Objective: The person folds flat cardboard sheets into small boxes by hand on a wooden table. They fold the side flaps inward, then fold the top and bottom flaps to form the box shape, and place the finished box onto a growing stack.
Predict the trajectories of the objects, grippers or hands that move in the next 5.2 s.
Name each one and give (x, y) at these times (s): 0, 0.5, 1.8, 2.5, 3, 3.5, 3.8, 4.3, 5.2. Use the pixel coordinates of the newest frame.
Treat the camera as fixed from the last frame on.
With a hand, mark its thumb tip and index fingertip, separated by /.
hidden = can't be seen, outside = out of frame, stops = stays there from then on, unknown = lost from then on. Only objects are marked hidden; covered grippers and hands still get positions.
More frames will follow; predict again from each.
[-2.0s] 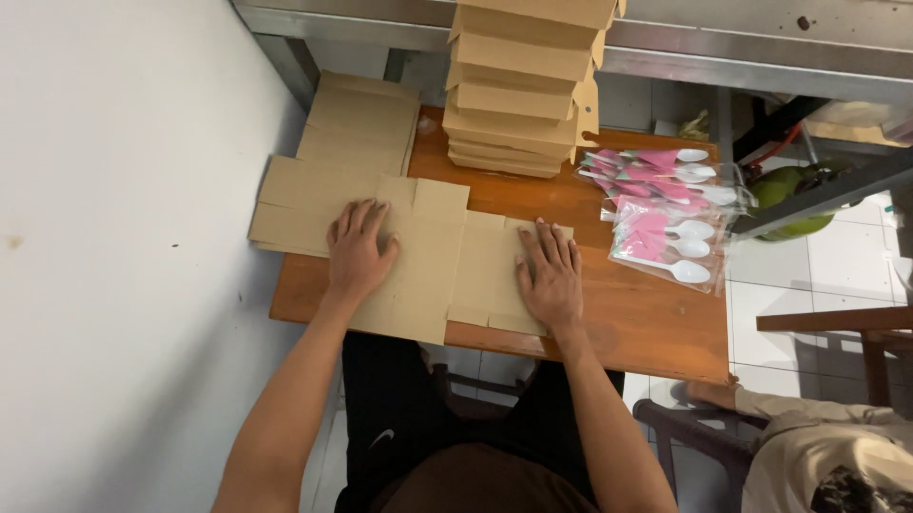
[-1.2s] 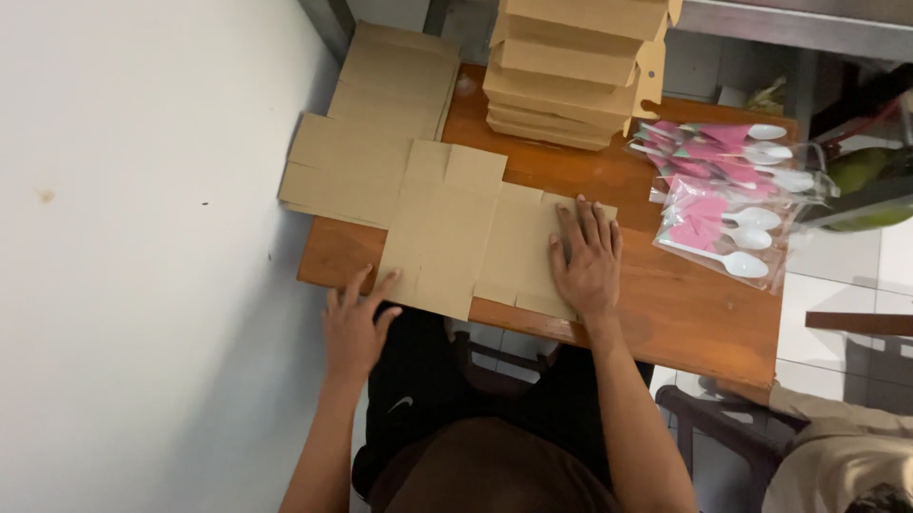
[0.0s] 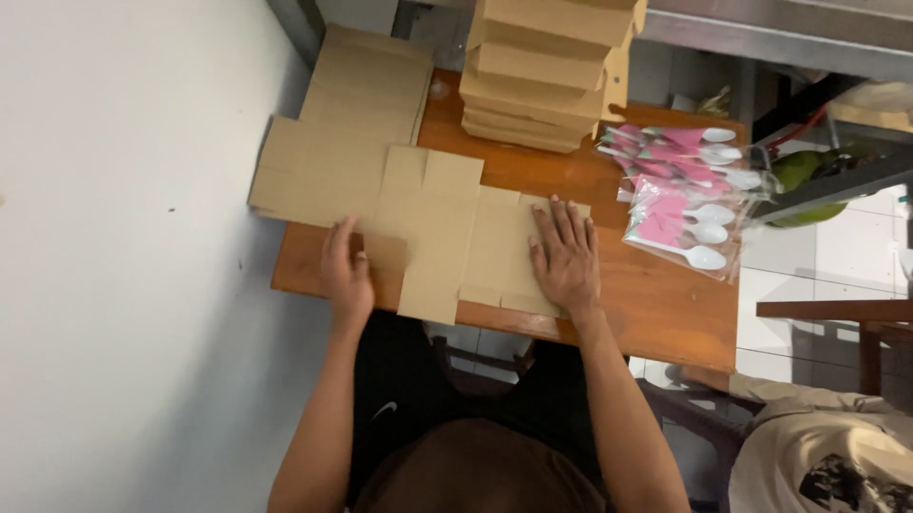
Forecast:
left hand: (359, 250)/(352, 215) (435, 330)/(438, 282) (431, 255)/(441, 233) (474, 280)/(483, 270) (491, 272)/(496, 248) (457, 256)/(485, 235) (482, 273)/(491, 241) (477, 283)/(509, 274) (471, 291)/(499, 297)
right hand: (532, 240)/(534, 209) (532, 238)/(534, 208) (531, 236)/(534, 207) (533, 237)/(535, 208) (525, 284)/(528, 252) (533, 284)/(539, 282) (521, 285)/(540, 249) (570, 312)/(563, 284) (569, 288)/(591, 267)

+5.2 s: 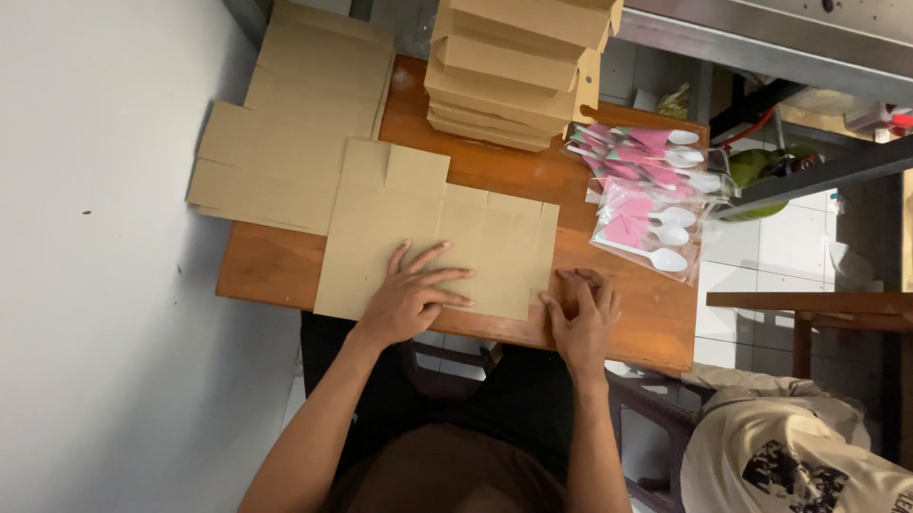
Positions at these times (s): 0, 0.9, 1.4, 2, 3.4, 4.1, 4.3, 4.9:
brown cardboard box blank: (428, 239) (432, 246) (450, 251) (448, 255) (441, 260) (465, 277) (466, 281) (472, 276)
left hand: (440, 300)/(469, 306) (337, 270)/(304, 240) (409, 261)/(415, 233) (426, 230)/(415, 190) (377, 318)/(370, 293) (422, 358)/(431, 355) (437, 358)/(450, 352) (380, 363)/(381, 330)
right hand: (540, 294)/(562, 272) (507, 337)/(515, 302) (506, 336)/(515, 302) (508, 338)/(517, 302) (538, 300)/(538, 276) (537, 256)/(545, 229) (521, 274)/(524, 237) (547, 378)/(546, 342)

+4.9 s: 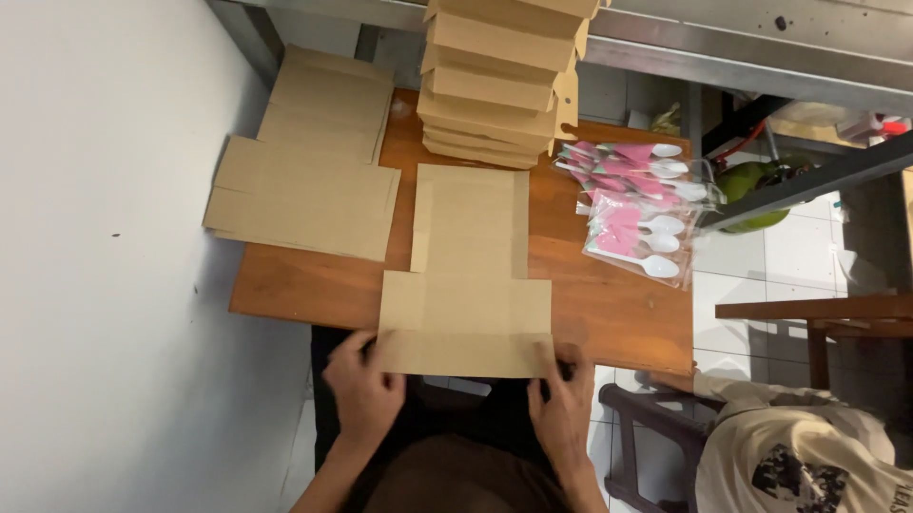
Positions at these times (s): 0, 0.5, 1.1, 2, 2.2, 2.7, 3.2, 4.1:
brown cardboard box blank: (468, 278) (466, 274) (475, 273) (472, 251) (471, 244) (470, 243) (477, 258) (490, 244)
left hand: (383, 364)/(383, 331) (392, 358)/(394, 343) (405, 339)/(400, 329) (441, 273)/(411, 262) (435, 264)/(412, 229) (427, 276)/(429, 236) (445, 276)/(431, 242) (454, 233)/(456, 246)
right hand: (544, 375)/(541, 339) (533, 361)/(530, 367) (535, 358)/(541, 370) (513, 286)/(515, 292) (513, 278)/(528, 255) (514, 280)/(507, 250) (525, 296)/(518, 263) (537, 253)/(559, 232)

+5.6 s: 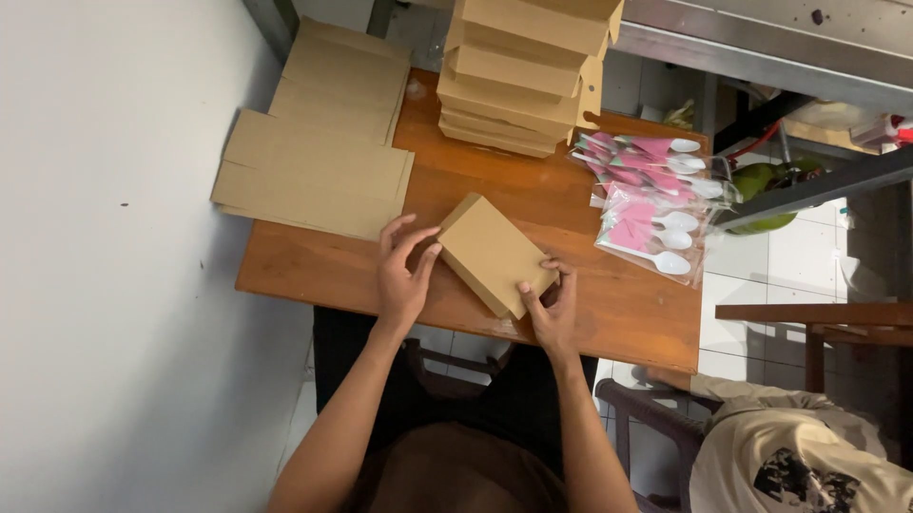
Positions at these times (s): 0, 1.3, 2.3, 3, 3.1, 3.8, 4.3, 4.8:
brown cardboard box blank: (496, 255) (488, 264) (487, 269) (489, 271) (489, 272) (490, 275) (489, 276) (495, 286)
left hand: (439, 244)/(437, 229) (446, 293)/(443, 281) (444, 305)/(464, 266) (446, 303)/(464, 269) (446, 304)/(464, 272) (447, 309)/(464, 275) (448, 312)/(464, 271) (459, 314)/(471, 283)
right hand: (525, 282)/(549, 268) (524, 312)/(519, 267) (522, 313)/(515, 268) (520, 319)/(515, 270) (519, 315)/(515, 274) (519, 318)/(512, 271) (518, 320)/(513, 270) (530, 323)/(525, 274)

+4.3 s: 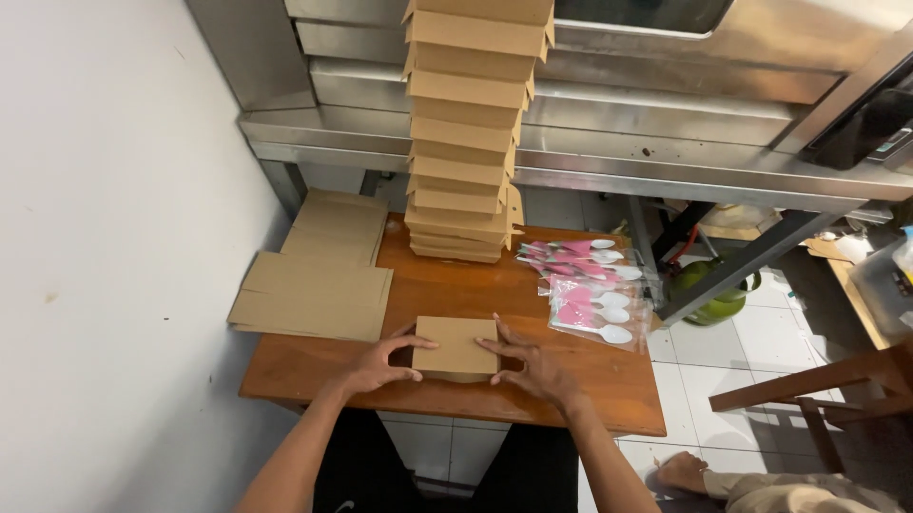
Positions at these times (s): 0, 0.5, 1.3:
left hand: (424, 382)/(436, 347) (433, 382)/(442, 354) (432, 349)/(427, 329)
right hand: (486, 384)/(476, 341) (496, 385)/(486, 343) (494, 368)/(501, 338)

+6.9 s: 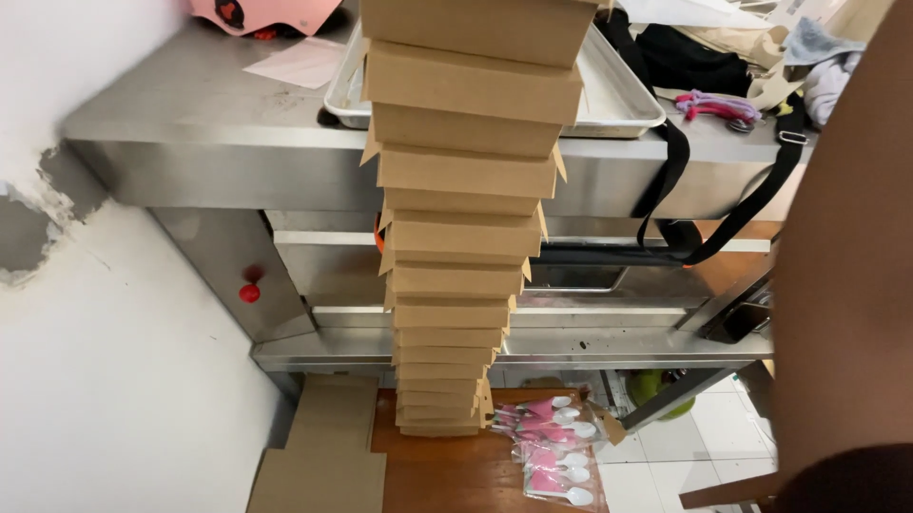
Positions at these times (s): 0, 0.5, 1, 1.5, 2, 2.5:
flat brown cardboard sheet: (325, 456) (325, 456) (325, 456) (330, 471) (330, 484) (328, 480)

